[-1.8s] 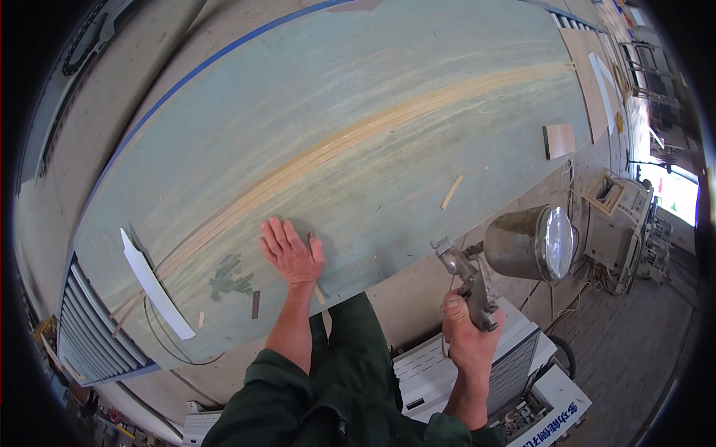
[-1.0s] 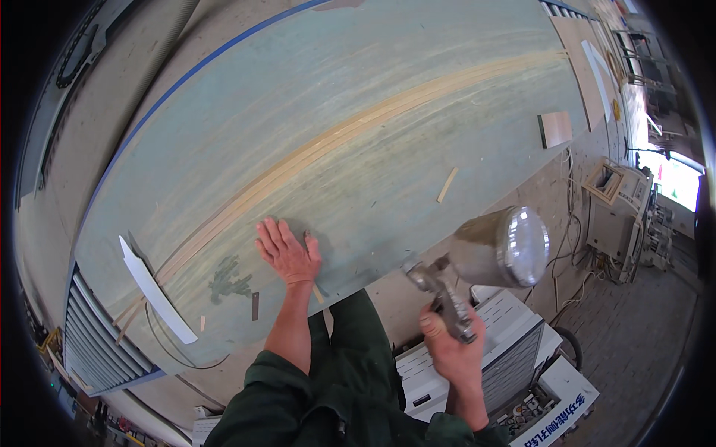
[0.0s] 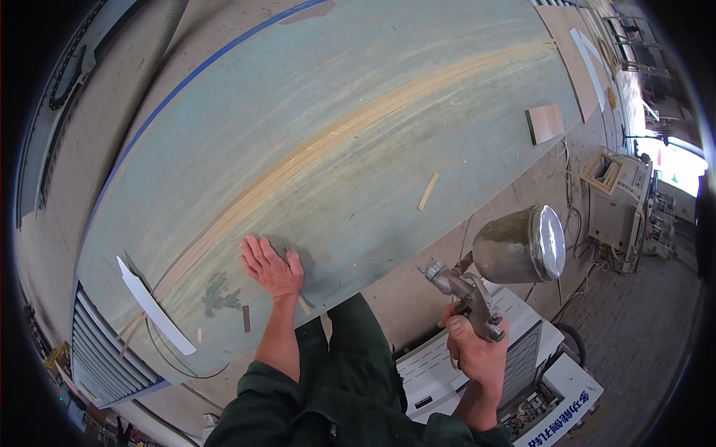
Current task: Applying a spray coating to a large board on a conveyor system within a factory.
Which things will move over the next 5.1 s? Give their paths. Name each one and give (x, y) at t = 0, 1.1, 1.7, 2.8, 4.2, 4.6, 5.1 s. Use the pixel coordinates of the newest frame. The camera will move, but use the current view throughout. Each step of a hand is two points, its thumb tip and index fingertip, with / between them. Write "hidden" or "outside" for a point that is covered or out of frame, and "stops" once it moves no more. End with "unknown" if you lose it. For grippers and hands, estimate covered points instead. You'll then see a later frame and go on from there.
metal spray gun with cup: (492, 268) (344, 374) (305, 356) (313, 294) (156, 275) (155, 270) (174, 254)
bunch of long wood-coloured edge strips: (313, 150) (313, 150) (313, 150) (313, 150) (313, 150) (313, 150) (212, 237)
left hand: (287, 251)/(261, 236) (253, 264)/(253, 260) (259, 256)/(262, 260) (181, 310)/(170, 311) (184, 325)/(162, 318) (178, 327)/(159, 319) (150, 317)/(148, 316)
right hand: (456, 310)/(453, 311) (334, 402)/(334, 367) (297, 373)/(302, 368) (292, 313)/(291, 309) (157, 297)/(165, 283) (155, 291)/(163, 275) (178, 278)/(180, 263)

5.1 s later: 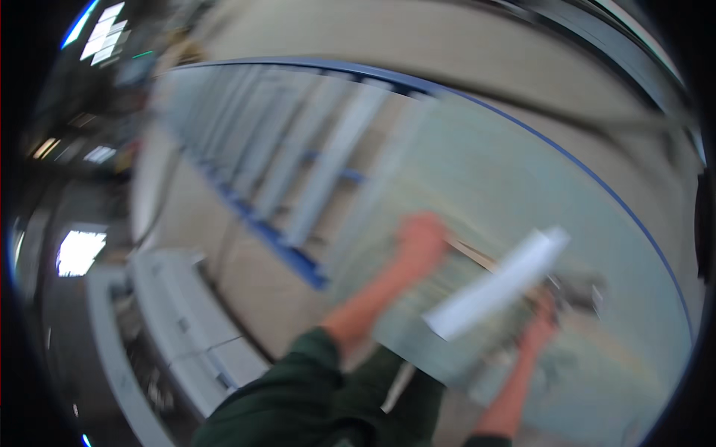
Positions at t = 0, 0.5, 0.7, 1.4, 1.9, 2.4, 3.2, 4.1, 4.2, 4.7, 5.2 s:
metal spray gun with cup: (568, 295) (575, 293) (568, 293) (566, 291) (561, 283) (571, 291) (579, 304) stops
white pointed panel offcut: (499, 286) (499, 286) (499, 286) (485, 252) (451, 241) (460, 247) (486, 256) stops
left hand: (436, 244)/(436, 240) (453, 233)/(446, 215) (445, 217)/(440, 200) (472, 276)/(473, 254) (444, 254)/(465, 238) (446, 253)/(468, 239) (508, 269)/(495, 261) stops
right hand: (539, 300)/(543, 291) (550, 294)/(550, 286) (536, 301)/(543, 293) (539, 291)/(540, 286) (537, 289)/(552, 286) (543, 297)/(551, 292) (555, 305)/(565, 299) stops

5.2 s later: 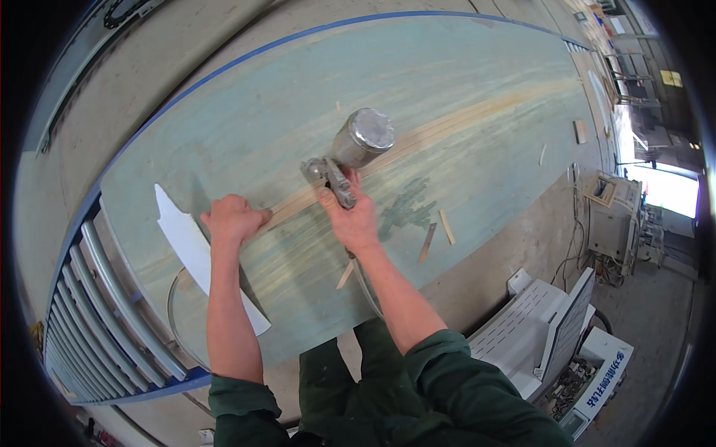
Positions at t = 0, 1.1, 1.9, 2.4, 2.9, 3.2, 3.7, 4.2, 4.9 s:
metal spray gun with cup: (349, 155) (346, 157) (350, 153) (350, 154) (351, 154) (351, 154) (348, 156) (389, 164) (617, 225)
bunch of long wood-coloured edge strips: (403, 145) (407, 146) (402, 149) (403, 148) (403, 147) (403, 145) (478, 120) stops
left hand: (267, 217)/(246, 225) (272, 242)/(261, 229) (290, 228)/(281, 216) (300, 214)/(289, 190) (292, 200)/(274, 209) (291, 196)/(273, 209) (316, 225)/(307, 194) (313, 224)/(302, 194) (313, 220)/(303, 189)
right hand: (320, 191)/(331, 167) (321, 194)/(342, 165) (322, 186)/(335, 165) (322, 188)/(334, 166) (323, 188)/(334, 167) (322, 188)/(332, 169) (320, 191)/(334, 167) (363, 209)/(363, 196) (596, 236)/(577, 248)

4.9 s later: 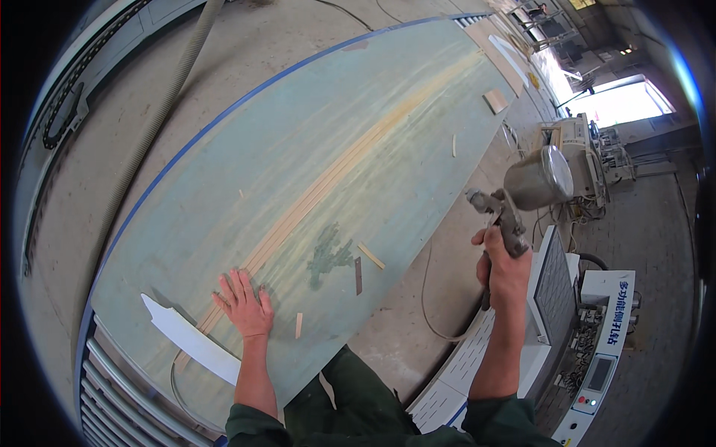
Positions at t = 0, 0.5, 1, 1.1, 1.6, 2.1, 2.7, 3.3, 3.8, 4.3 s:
metal spray gun with cup: (519, 199) (500, 182) (449, 257) (447, 260) (492, 217) (511, 234) (451, 335) (505, 260) (493, 277) (440, 324)
right hand: (493, 223)/(483, 239) (479, 202)/(473, 227) (428, 303)/(429, 303) (426, 313)/(428, 301) (472, 249)/(466, 269) (484, 260)/(478, 280) (423, 376)/(418, 371) (477, 288)/(469, 304) (463, 311)/(456, 322) (406, 378)/(411, 348)

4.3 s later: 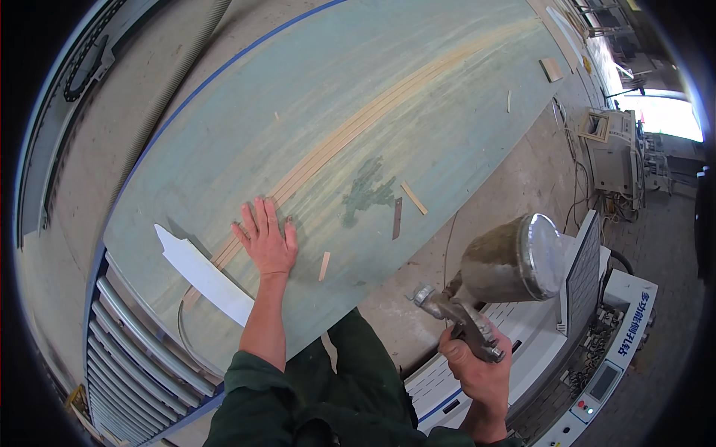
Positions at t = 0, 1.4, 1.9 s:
metal spray gun with cup: (489, 284) (471, 289) (518, 267)
right hand: (442, 343)/(452, 307) (419, 350)/(432, 310) (465, 315)/(467, 311)

